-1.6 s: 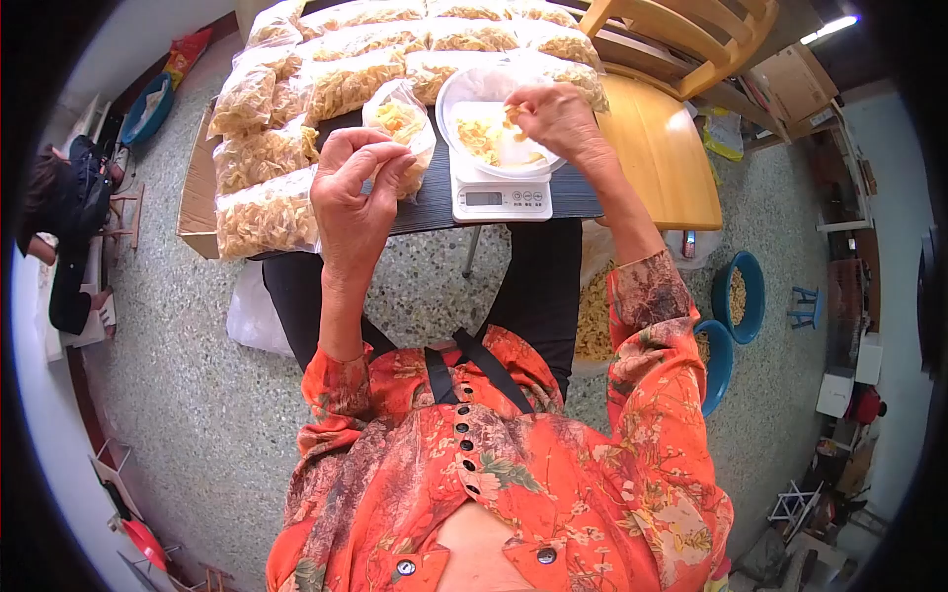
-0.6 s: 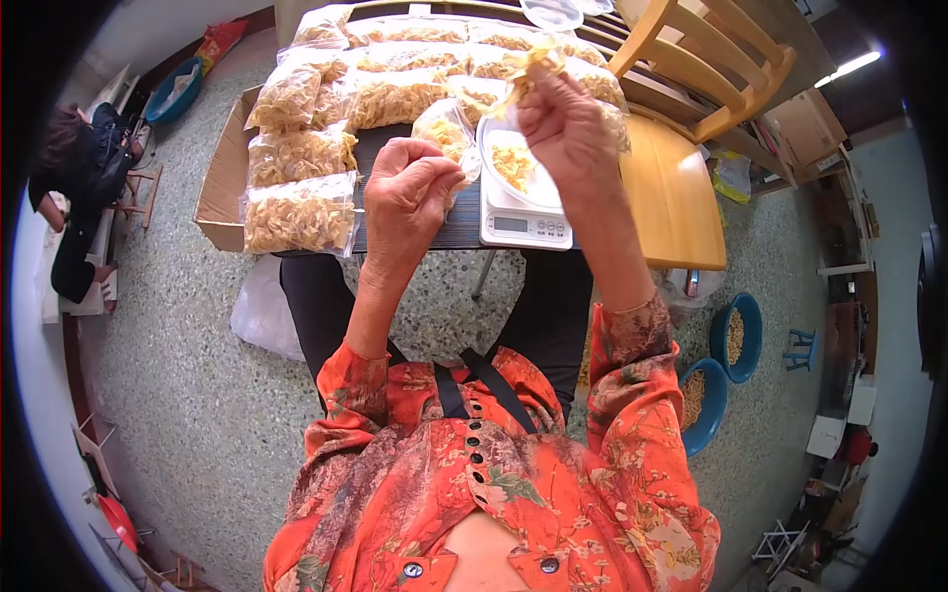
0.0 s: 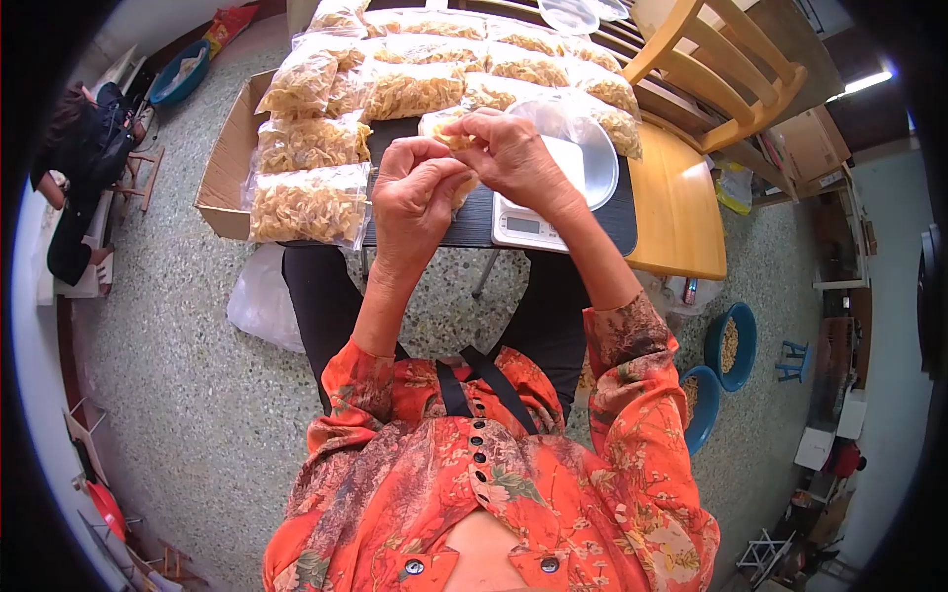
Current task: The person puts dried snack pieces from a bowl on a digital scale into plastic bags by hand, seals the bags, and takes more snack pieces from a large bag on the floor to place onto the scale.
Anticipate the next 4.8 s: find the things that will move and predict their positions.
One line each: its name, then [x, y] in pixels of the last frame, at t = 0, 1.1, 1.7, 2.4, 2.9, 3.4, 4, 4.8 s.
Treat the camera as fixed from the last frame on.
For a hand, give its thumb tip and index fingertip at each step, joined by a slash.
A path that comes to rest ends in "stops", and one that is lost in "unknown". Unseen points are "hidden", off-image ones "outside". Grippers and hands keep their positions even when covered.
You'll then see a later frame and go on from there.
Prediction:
clear zip bag of snack pieces: [449, 145] [462, 154] [463, 154] [471, 148] [450, 149] [452, 148] [440, 156] [439, 152]
small handful of dried snack pieces: hidden [527, 160] [534, 156] [536, 108] [453, 131] hidden hidden hidden
right hand: [453, 141]/[455, 135] [528, 176]/[526, 142] [535, 152]/[533, 140] [546, 106]/[538, 104] [459, 141]/[458, 131] [476, 141]/[470, 112] [452, 150]/[431, 139] [454, 135]/[460, 131]

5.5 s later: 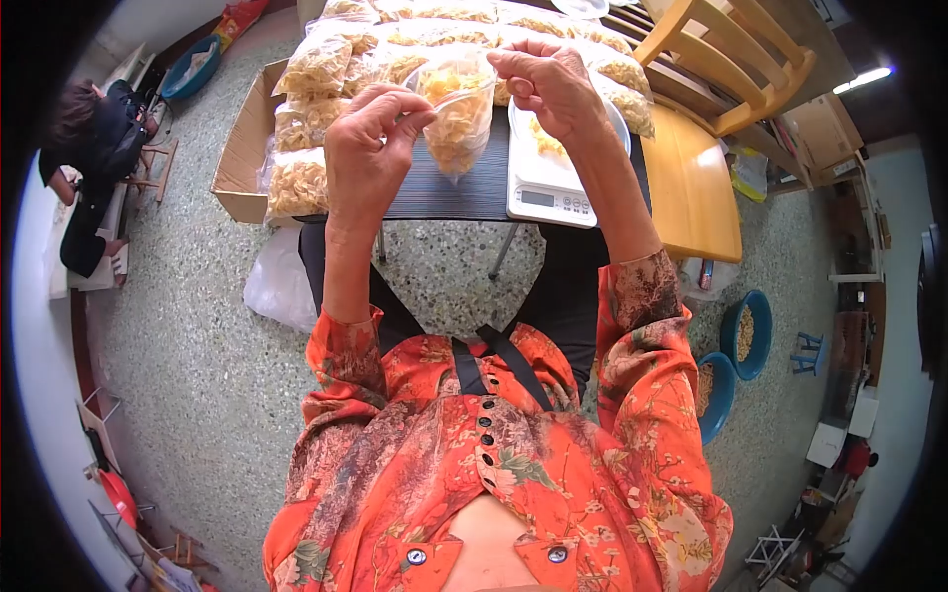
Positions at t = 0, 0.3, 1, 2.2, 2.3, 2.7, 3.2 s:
clear zip bag of snack pieces: [455, 115] [455, 131] [471, 127] [477, 125] [479, 124] stops
pinch of dried snack strips: [547, 141] [547, 141] [547, 141] [542, 145] [540, 146] [591, 109] [511, 76]
left hand: [426, 119]/[424, 112] [440, 127]/[437, 122] [465, 139]/[466, 134] [464, 148]/[468, 138] [465, 147]/[469, 134] [472, 146]/[475, 135] [481, 150]/[485, 139]
right hand: [487, 53]/[495, 61] [481, 76]/[490, 79] [577, 139]/[577, 127] [551, 144]/[542, 135] [547, 136]/[541, 131] [592, 96]/[590, 93] [519, 63]/[520, 62]

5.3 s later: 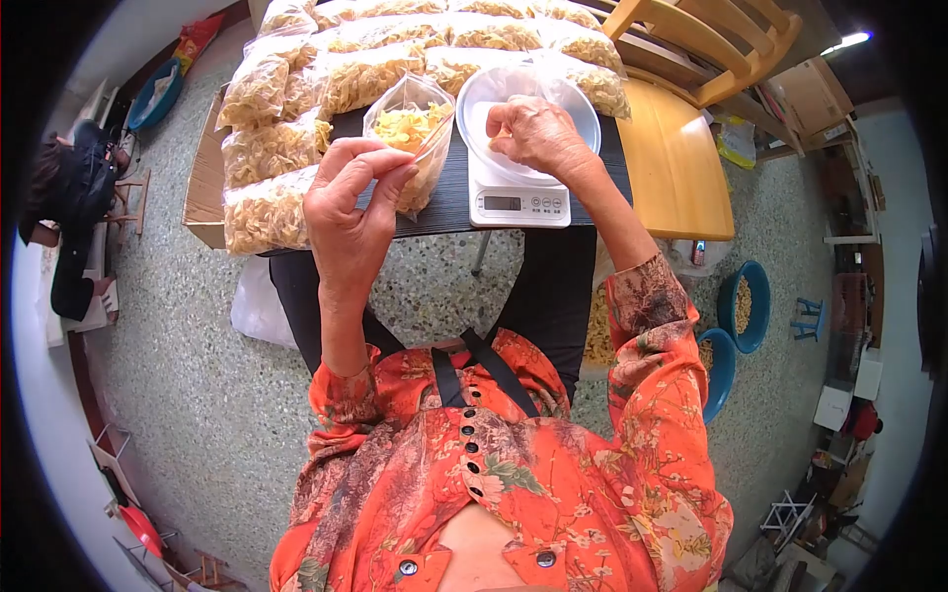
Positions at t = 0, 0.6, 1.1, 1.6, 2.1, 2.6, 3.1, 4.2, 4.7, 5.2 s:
clear zip bag of snack pieces: [410, 138] [415, 130] [378, 132] [382, 132] [410, 218] [436, 288] [436, 340] [399, 283] [405, 289] [397, 280]
left hand: [407, 171]/[405, 159] [417, 174]/[418, 162] [398, 188]/[392, 179] [402, 177]/[384, 163] [367, 177]/[368, 172] [410, 251]/[395, 245] [425, 314]/[412, 306] [322, 254]/[337, 259] [335, 258]/[349, 253] [328, 257]/[333, 249]
right hand: [497, 145]/[494, 130] [446, 99]/[449, 85] [414, 202]/[388, 165] [424, 171]/[405, 143] [454, 190]/[443, 115] [454, 223]/[445, 225] [421, 312]/[415, 272] [461, 301]/[435, 244] [425, 290]/[423, 260] [435, 290]/[432, 244]

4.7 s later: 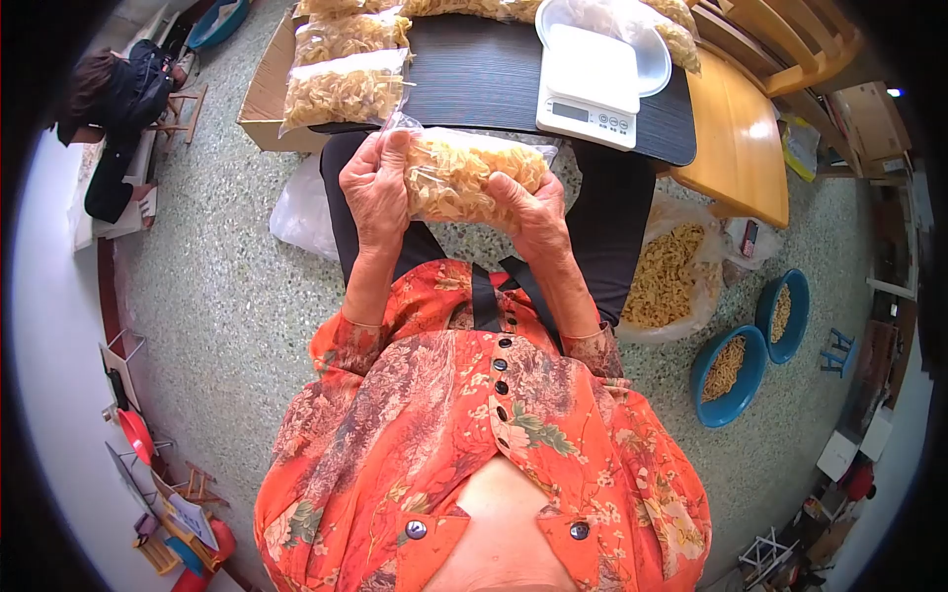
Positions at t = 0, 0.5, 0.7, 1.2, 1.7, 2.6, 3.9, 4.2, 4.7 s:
clear zip bag of snack pieces: [468, 178] [462, 166] [459, 135] outside [458, 26] [462, 26] [467, 22] [473, 24] [514, 37]
left hand: [401, 133]/[416, 133] [394, 131]/[399, 129] [385, 116]/[386, 102] outside [410, 18]/outside [404, 12]/[405, 8] [421, 13]/[423, 9] [424, 22]/[427, 17] [421, 20]/[430, 9]
right hand: [490, 179]/[491, 155] [502, 178]/[504, 140] [502, 155]/[516, 113] outside [490, 28]/outside [472, 44]/[479, 8] [485, 49]/[465, 15] [484, 48]/[466, 17] [479, 66]/[471, 24]

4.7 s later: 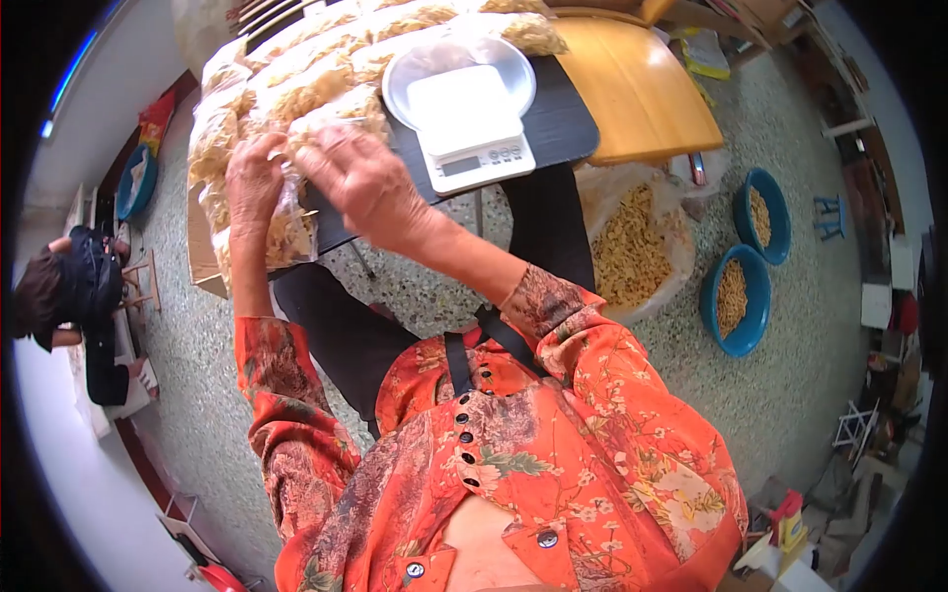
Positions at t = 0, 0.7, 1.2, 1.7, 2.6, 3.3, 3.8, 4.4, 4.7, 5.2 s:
large clump of dried snack pieces: hidden hidden hidden hidden [598, 272] [639, 257] [654, 238] [685, 213] [691, 204] [688, 159]
left hand: [280, 153]/[282, 139] [469, 286]/[470, 282] [456, 292]/[455, 292] [455, 298]/[453, 299] [451, 310]/[449, 307] [457, 310]/[456, 305] [463, 301]/[460, 297] [470, 293]/[467, 285] [468, 293]/[464, 284] [471, 228]/[472, 221]
right hand: [334, 185]/[305, 155] [602, 263]/[612, 252] [615, 249]/[636, 234] [570, 288]/[580, 258] [608, 273]/[613, 258] [644, 255]/[651, 248] [664, 237]/[666, 229] [695, 212]/[693, 199] [699, 202]/[697, 186] [696, 154]/[690, 140]

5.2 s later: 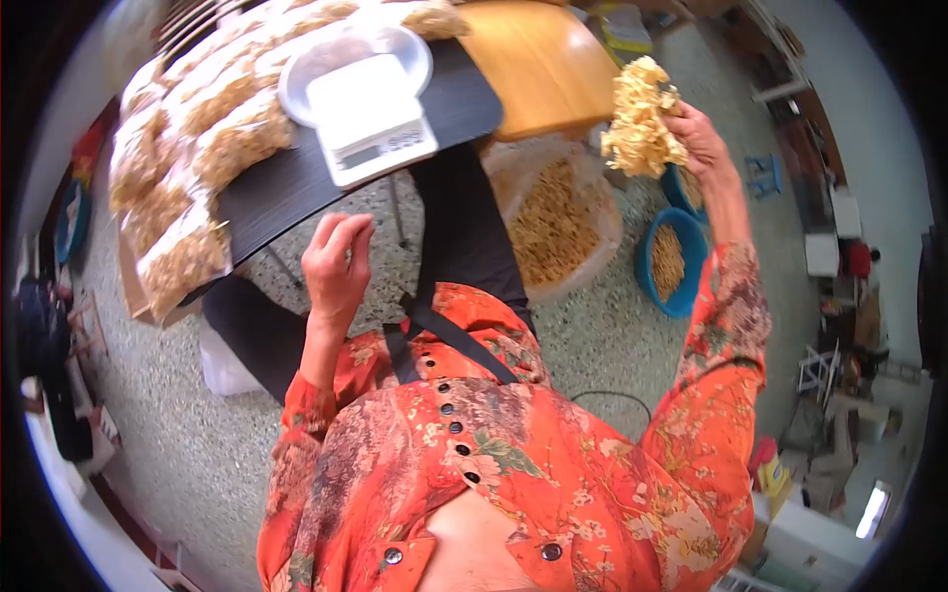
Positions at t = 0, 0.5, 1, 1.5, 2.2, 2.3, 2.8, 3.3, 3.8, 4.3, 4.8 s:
large clump of dried snack pieces: [641, 120] [477, 0] [354, 49] [357, 58] [358, 70] [357, 70] [351, 80] stops
left hand: [369, 229]/[368, 220] [356, 142]/[346, 109] [360, 139]/[358, 118] [341, 78]/[286, 53] [309, 17]/[333, 24] [304, 15]/[331, 21] outside [373, 3]/[365, 4] [358, 195]/[336, 210] [393, 314]/[382, 305] [391, 322]/[380, 314]
right hand: [653, 113]/[644, 98] outside [372, 24]/[364, 20] [352, 48]/[351, 31] [362, 41]/[356, 10] [373, 25]/[369, 6] outside [475, 9]/[467, 11] [551, 173]/[548, 174] [523, 253]/[519, 254] [542, 321]/[534, 326]

